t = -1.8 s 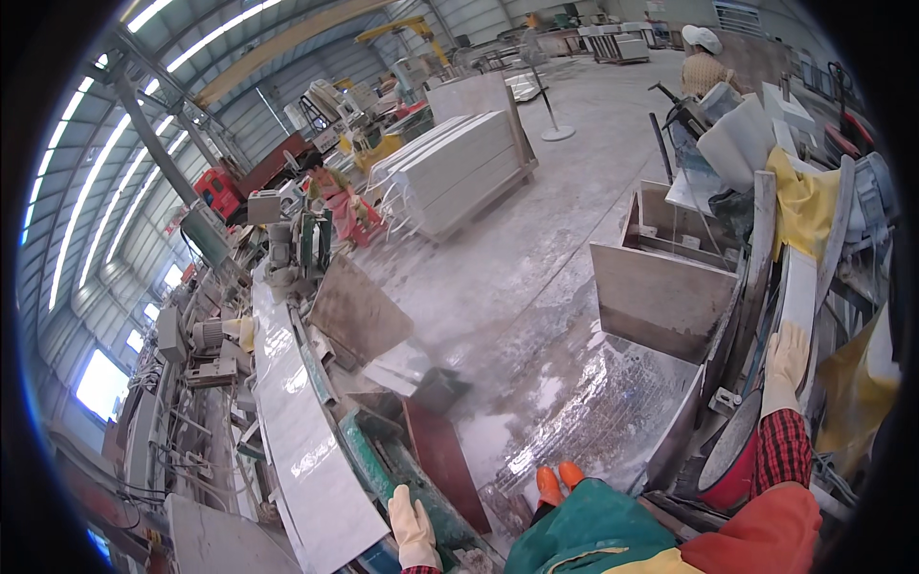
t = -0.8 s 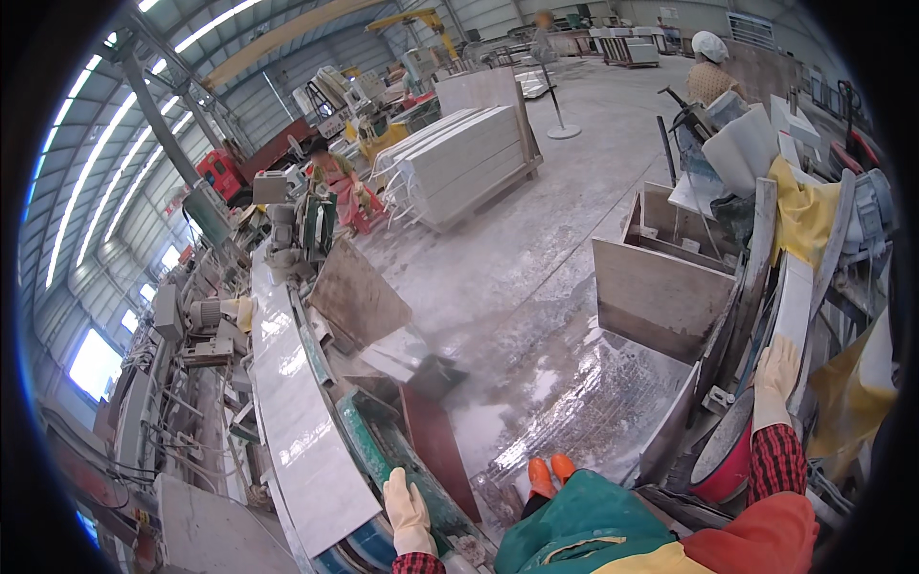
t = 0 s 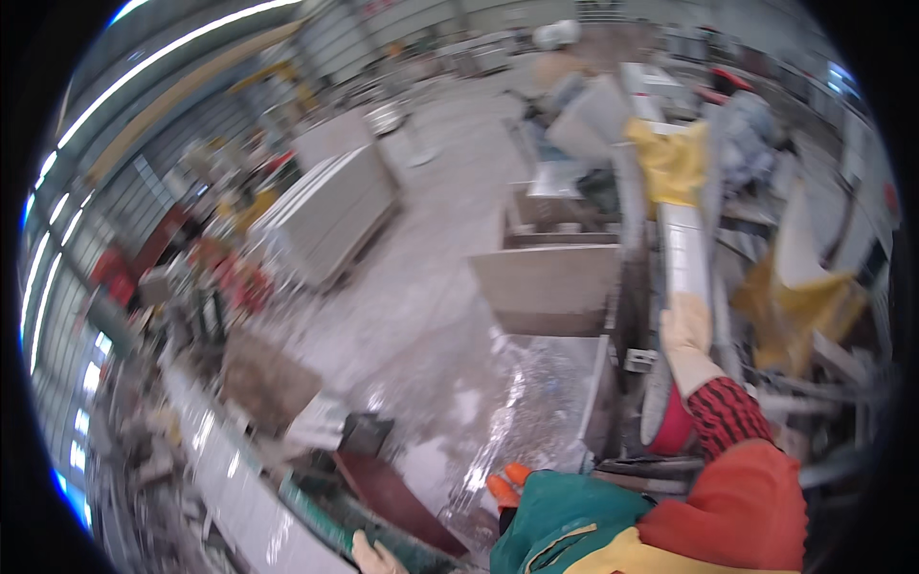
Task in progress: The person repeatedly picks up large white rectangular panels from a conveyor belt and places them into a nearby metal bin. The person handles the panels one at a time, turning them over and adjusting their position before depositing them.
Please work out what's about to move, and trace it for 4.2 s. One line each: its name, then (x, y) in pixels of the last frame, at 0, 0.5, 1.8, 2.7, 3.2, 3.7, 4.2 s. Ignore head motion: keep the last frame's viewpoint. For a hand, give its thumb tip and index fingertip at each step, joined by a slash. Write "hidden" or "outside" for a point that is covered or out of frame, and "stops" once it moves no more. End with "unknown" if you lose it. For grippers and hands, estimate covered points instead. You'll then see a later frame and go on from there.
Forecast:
white rectangular stone panel: (685, 273) (685, 273) (685, 273) (685, 273) (685, 273) (694, 345) (398, 505)
left hand: (377, 544)/(360, 536) (373, 541)/(357, 531) (370, 537)/(358, 529) (378, 547)/(362, 534) (388, 546)/(368, 535) (392, 538)/(369, 529) (413, 502)/(415, 484)
right hand: (672, 313)/(678, 301) (670, 322)/(680, 304) (667, 374)/(677, 351) (673, 302)/(682, 293) (676, 370)/(701, 331) (693, 346)/(705, 305) (492, 472)/(448, 420)

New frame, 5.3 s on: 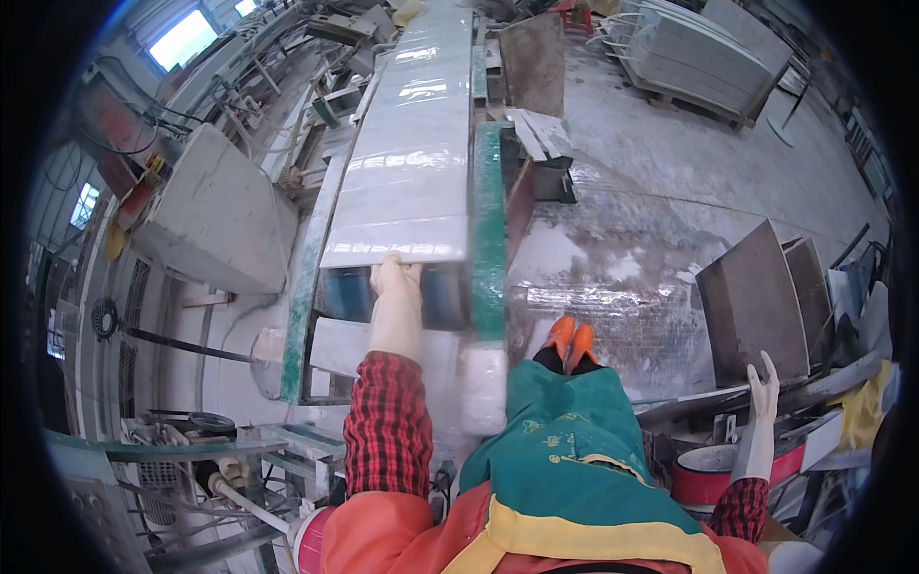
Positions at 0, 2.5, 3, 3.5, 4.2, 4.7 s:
white rectangular stone panel: (395, 241) (401, 217) stops
left hand: (395, 252)/(384, 244) (515, 254)/(504, 227) (515, 255)/(506, 230) (520, 256)/(510, 231) (526, 258)/(519, 234) (497, 247)/(492, 219)

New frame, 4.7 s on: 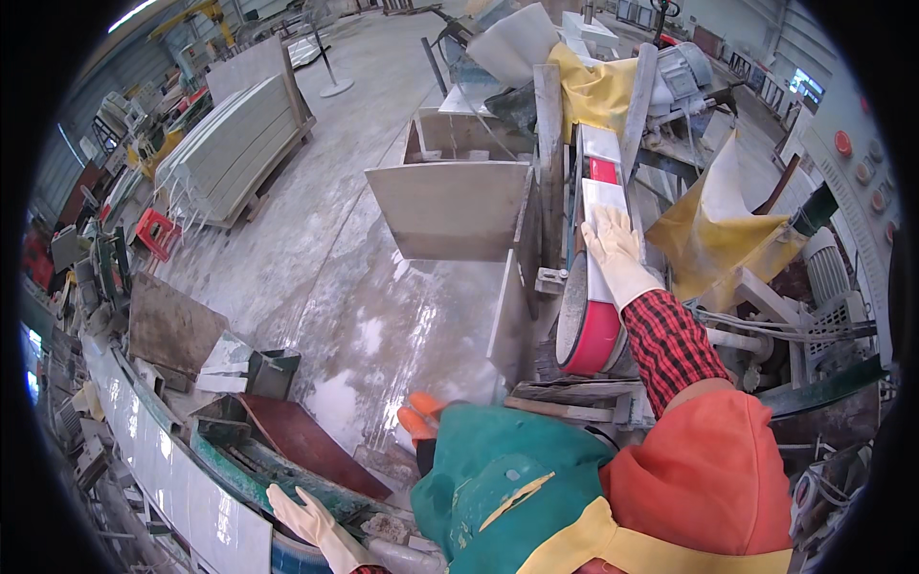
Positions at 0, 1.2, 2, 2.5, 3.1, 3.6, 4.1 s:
white rectangular stone panel: (605, 238) (618, 239) (261, 520) outside (282, 571) (280, 569) (273, 569)
left hand: (296, 492)/(270, 486) (308, 480)/(288, 482) (281, 498)/(272, 481) outside outside outside outside
right hand: (585, 228)/(596, 211) (608, 245)/(611, 211) (348, 479)/(300, 495) (355, 400)/(322, 390) (581, 206)/(584, 189) (579, 222)/(583, 200) (598, 199)/(608, 181)

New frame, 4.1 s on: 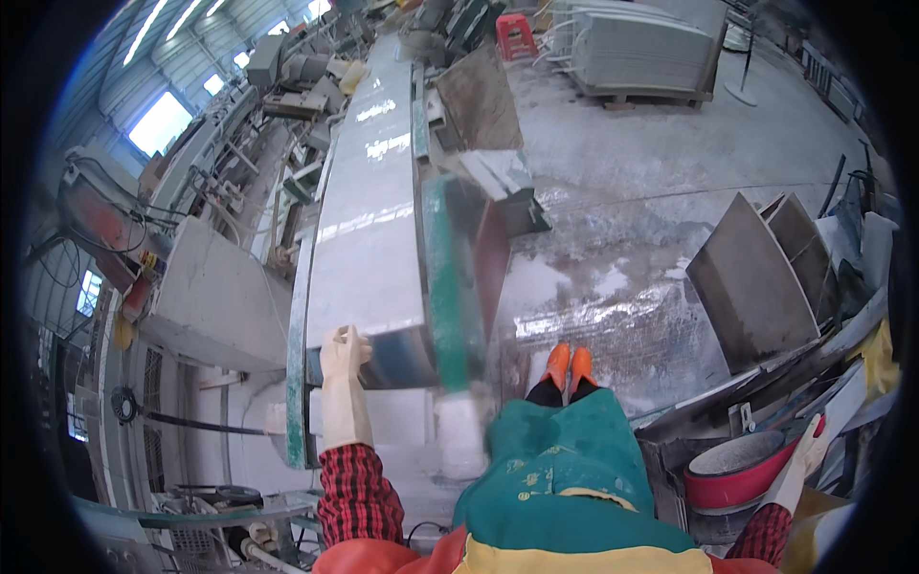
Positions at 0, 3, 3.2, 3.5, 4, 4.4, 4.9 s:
white rectangular stone panel: (365, 313) (358, 294) stops
left hand: (355, 325)/(357, 330) (476, 311)/(475, 301) stops

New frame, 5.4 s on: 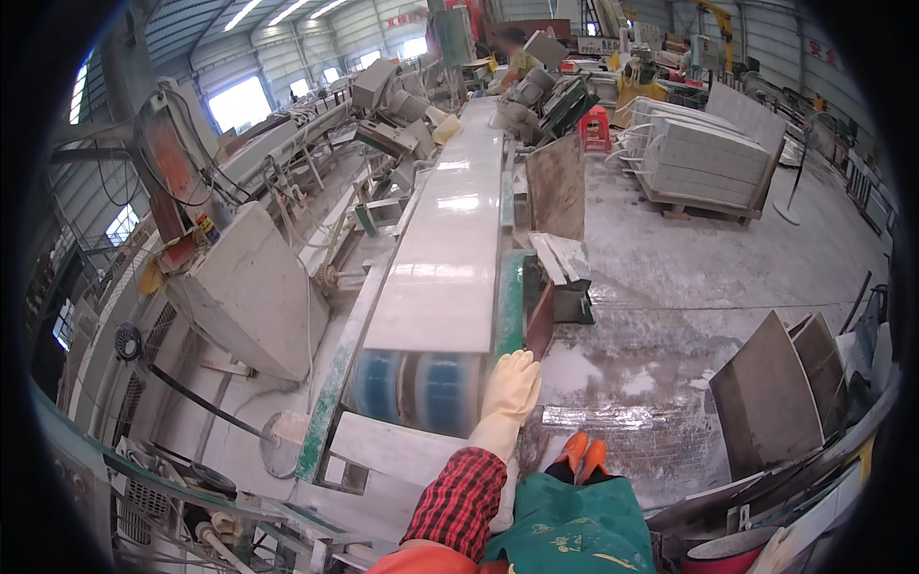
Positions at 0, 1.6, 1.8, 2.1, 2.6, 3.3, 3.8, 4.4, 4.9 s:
white rectangular stone panel: (810, 525) (810, 525) (810, 525) (810, 525) (793, 515) (530, 378) (420, 357) (422, 349) (422, 348)
left hand: (538, 379)/(539, 369) (529, 382)/(532, 374) (528, 382)/(532, 374) (527, 377)/(529, 371) (538, 381)/(542, 370) (522, 395)/(526, 383) (404, 369)/(409, 364) (410, 361)/(407, 356) (409, 355)/(407, 355)

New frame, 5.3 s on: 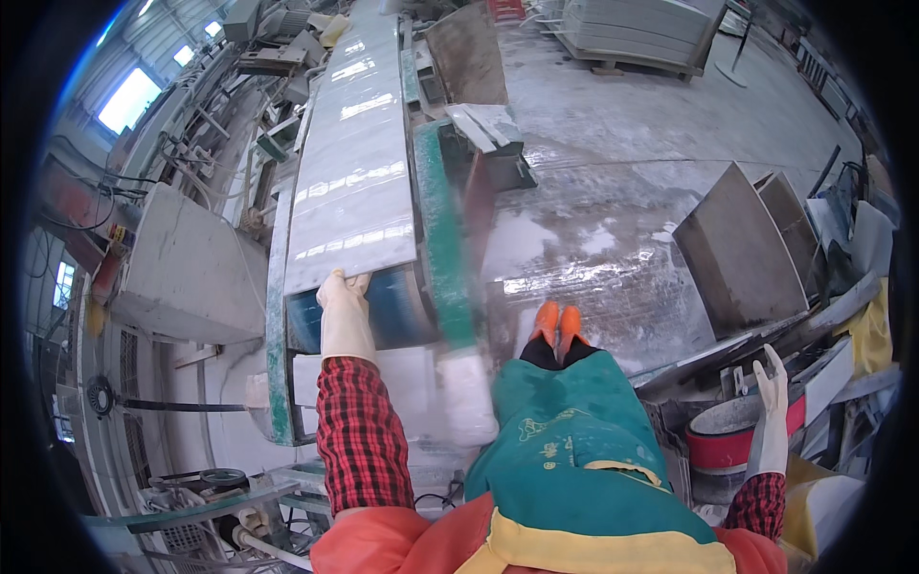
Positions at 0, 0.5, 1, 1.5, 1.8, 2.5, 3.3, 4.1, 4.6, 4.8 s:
white rectangular stone panel: (829, 382) (829, 382) (829, 382) (829, 382) (829, 382) (829, 382) (829, 382) (794, 432) (673, 240) (453, 257)
left hand: (337, 267)/(341, 268) (339, 262)/(345, 282) (395, 235)/(385, 230) (469, 243)/(469, 218) (474, 246)/(474, 223) (462, 245)/(461, 220) (461, 248)/(462, 223) (489, 251)/(484, 227) (559, 245)/(559, 229) (455, 264)/(454, 250)
right hand: (757, 365)/(767, 345) (793, 384)/(808, 370) (805, 377)/(817, 380) (803, 382)/(817, 386) (793, 391)/(812, 393) (781, 402)/(799, 402) (809, 381)/(823, 387) (772, 431)/(797, 429) (682, 322)/(697, 244) (527, 329)/(498, 266)

